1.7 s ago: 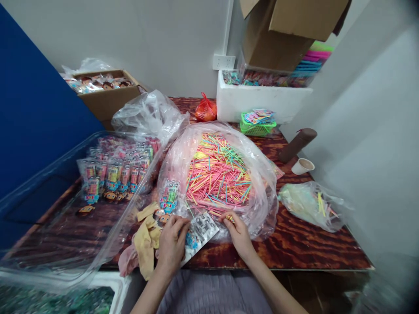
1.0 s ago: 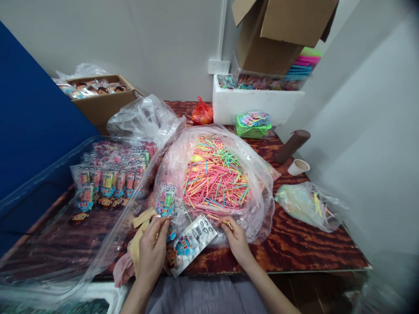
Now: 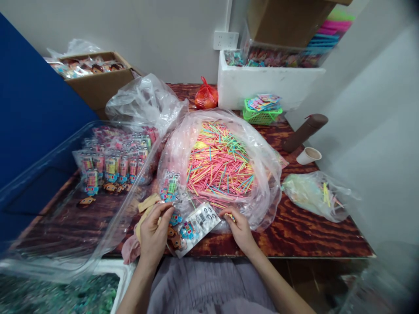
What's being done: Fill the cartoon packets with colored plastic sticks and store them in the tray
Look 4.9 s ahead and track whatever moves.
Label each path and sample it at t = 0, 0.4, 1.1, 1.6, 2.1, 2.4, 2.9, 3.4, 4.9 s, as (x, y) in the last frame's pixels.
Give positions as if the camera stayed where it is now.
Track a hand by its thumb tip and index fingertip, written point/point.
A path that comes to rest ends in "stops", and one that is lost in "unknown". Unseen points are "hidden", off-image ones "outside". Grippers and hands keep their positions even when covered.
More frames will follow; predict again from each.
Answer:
cartoon packet: (170, 222) (172, 221) (172, 222) (170, 226) (172, 227) (181, 229) (185, 232) (180, 226) (167, 195)
bunch of colored plastic sticks: (230, 216) (230, 217) (235, 209) (222, 201) (232, 202) (233, 198) (201, 193) (183, 209) (170, 186)
left hand: (172, 210)/(172, 206) (172, 210)/(173, 206) (170, 210)/(172, 207) (169, 212)/(173, 211) (171, 213)/(174, 210) (179, 214)/(183, 213) (185, 215)/(189, 217) (178, 214)/(182, 209) (161, 192)/(160, 182)
right hand: (225, 214)/(220, 218) (225, 214)/(220, 218) (229, 208)/(225, 210) (221, 205)/(215, 206) (224, 200)/(224, 198) (227, 196)/(224, 197) (196, 184)/(194, 189) (182, 206)/(178, 211) (205, 153)/(205, 154)

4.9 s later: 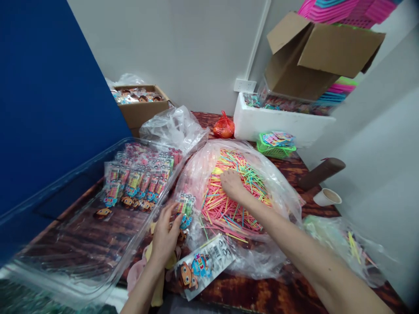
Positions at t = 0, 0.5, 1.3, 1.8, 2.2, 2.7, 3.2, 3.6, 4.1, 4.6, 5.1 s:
cartoon packet: (205, 266) (205, 266) (205, 266) (205, 266) (205, 266) (205, 266) (205, 266) (214, 263) (211, 259) (202, 258) (192, 253)
bunch of colored plastic sticks: hidden (227, 171) (253, 208) (254, 220) (245, 223) (248, 233) (246, 246) stops
left hand: (180, 214)/(179, 204) (180, 217)/(180, 208) (241, 232)/(240, 232) (240, 225)/(240, 232) (236, 222)/(238, 219) (237, 232)/(238, 216) (224, 245)/(225, 232) (208, 245)/(206, 249) (204, 241)/(208, 234) (199, 236)/(202, 239) (190, 233)/(189, 230)
right hand: (224, 180)/(222, 180) (228, 173)/(226, 174) (248, 210)/(247, 211) (252, 219)/(250, 217) (242, 228)/(240, 220) (242, 234)/(240, 232) (240, 246)/(236, 249) stops

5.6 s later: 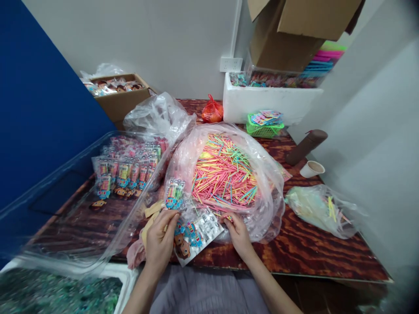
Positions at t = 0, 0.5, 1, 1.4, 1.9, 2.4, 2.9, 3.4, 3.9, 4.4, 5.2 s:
cartoon packet: (179, 232) (194, 234) (194, 232) (190, 232) (171, 211) (175, 200) (173, 201) stops
bunch of colored plastic sticks: (229, 219) (224, 187) (212, 196) (197, 215) (175, 199) (177, 192) (175, 193) stops
bunch of colored plastic sticks: hidden hidden hidden hidden hidden hidden (210, 153) (225, 172) (225, 207) (229, 206) (229, 216)
left hand: (177, 217)/(180, 214) (198, 217)/(202, 219) (196, 216)/(200, 219) (190, 216)/(194, 215) (176, 202)/(177, 199) (172, 192)/(168, 181) (168, 199)/(168, 192) (173, 201)/(174, 192) (206, 199)/(208, 183) (211, 189)/(212, 176) (218, 220)/(218, 201)
right hand: (224, 218)/(221, 221) (225, 185)/(223, 185) (205, 197)/(200, 196) (200, 207)/(195, 205) (200, 193)/(193, 191) (207, 167)/(205, 168) (212, 157)/(211, 158) (212, 166)/(220, 168) (216, 204)/(217, 205) (222, 205)/(222, 206) (225, 219)/(220, 220)

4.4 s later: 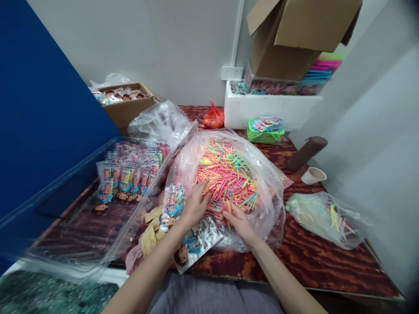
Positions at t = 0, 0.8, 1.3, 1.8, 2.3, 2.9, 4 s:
bunch of colored plastic sticks: (228, 212) (229, 223) stops
left hand: (210, 195)/(212, 182) (217, 227)/(217, 207) (197, 226)/(197, 222) (191, 221)/(195, 225) (190, 221)/(193, 222) (189, 220)/(192, 222) (201, 236)/(205, 235)
right hand: (221, 212)/(221, 213) (224, 225)/(219, 227) stops

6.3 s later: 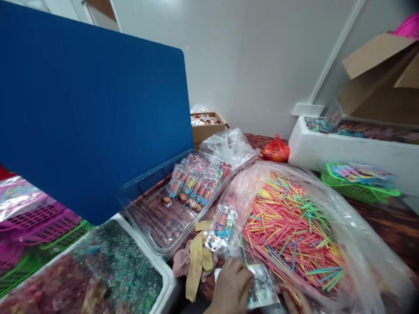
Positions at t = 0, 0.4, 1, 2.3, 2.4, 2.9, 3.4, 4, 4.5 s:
cartoon packet: (251, 287) (250, 285) (250, 283) (253, 283) (253, 280) (252, 278) (248, 274) (246, 276) (248, 278)
bunch of colored plastic sticks: hidden (291, 293) (292, 290) (297, 286) (302, 286) (298, 289) (301, 282) (291, 275) (293, 274)
left hand: (252, 279)/(255, 284) (252, 278)/(256, 283) (253, 276)/(257, 281) (253, 272)/(255, 279) (254, 268)/(256, 275) (255, 259)/(258, 262) (253, 254)/(255, 258) (250, 257)/(251, 261) (251, 260)/(253, 264)

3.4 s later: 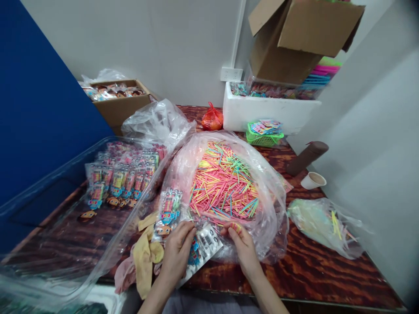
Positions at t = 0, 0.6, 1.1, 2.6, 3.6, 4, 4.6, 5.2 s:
cartoon packet: (193, 249) (190, 253) (193, 252) (194, 251) (184, 248) (179, 246) (168, 216) (170, 208)
bunch of colored plastic sticks: (234, 228) (226, 227) (227, 226) (233, 206) (199, 212) (182, 228) (171, 207) (173, 201)
left hand: (195, 229)/(199, 230) (190, 236)/(194, 236) (193, 236)/(197, 237) (198, 231)/(203, 232) (188, 228)/(194, 225) (183, 232)/(186, 222) (168, 211)/(168, 208) (170, 198)/(165, 187)
right hand: (230, 227)/(225, 228) (222, 228)/(218, 228) (221, 228)/(218, 227) (230, 201)/(225, 201) (202, 214)/(202, 199) (184, 224)/(177, 219) (224, 201)/(238, 184) (214, 212)/(210, 196)

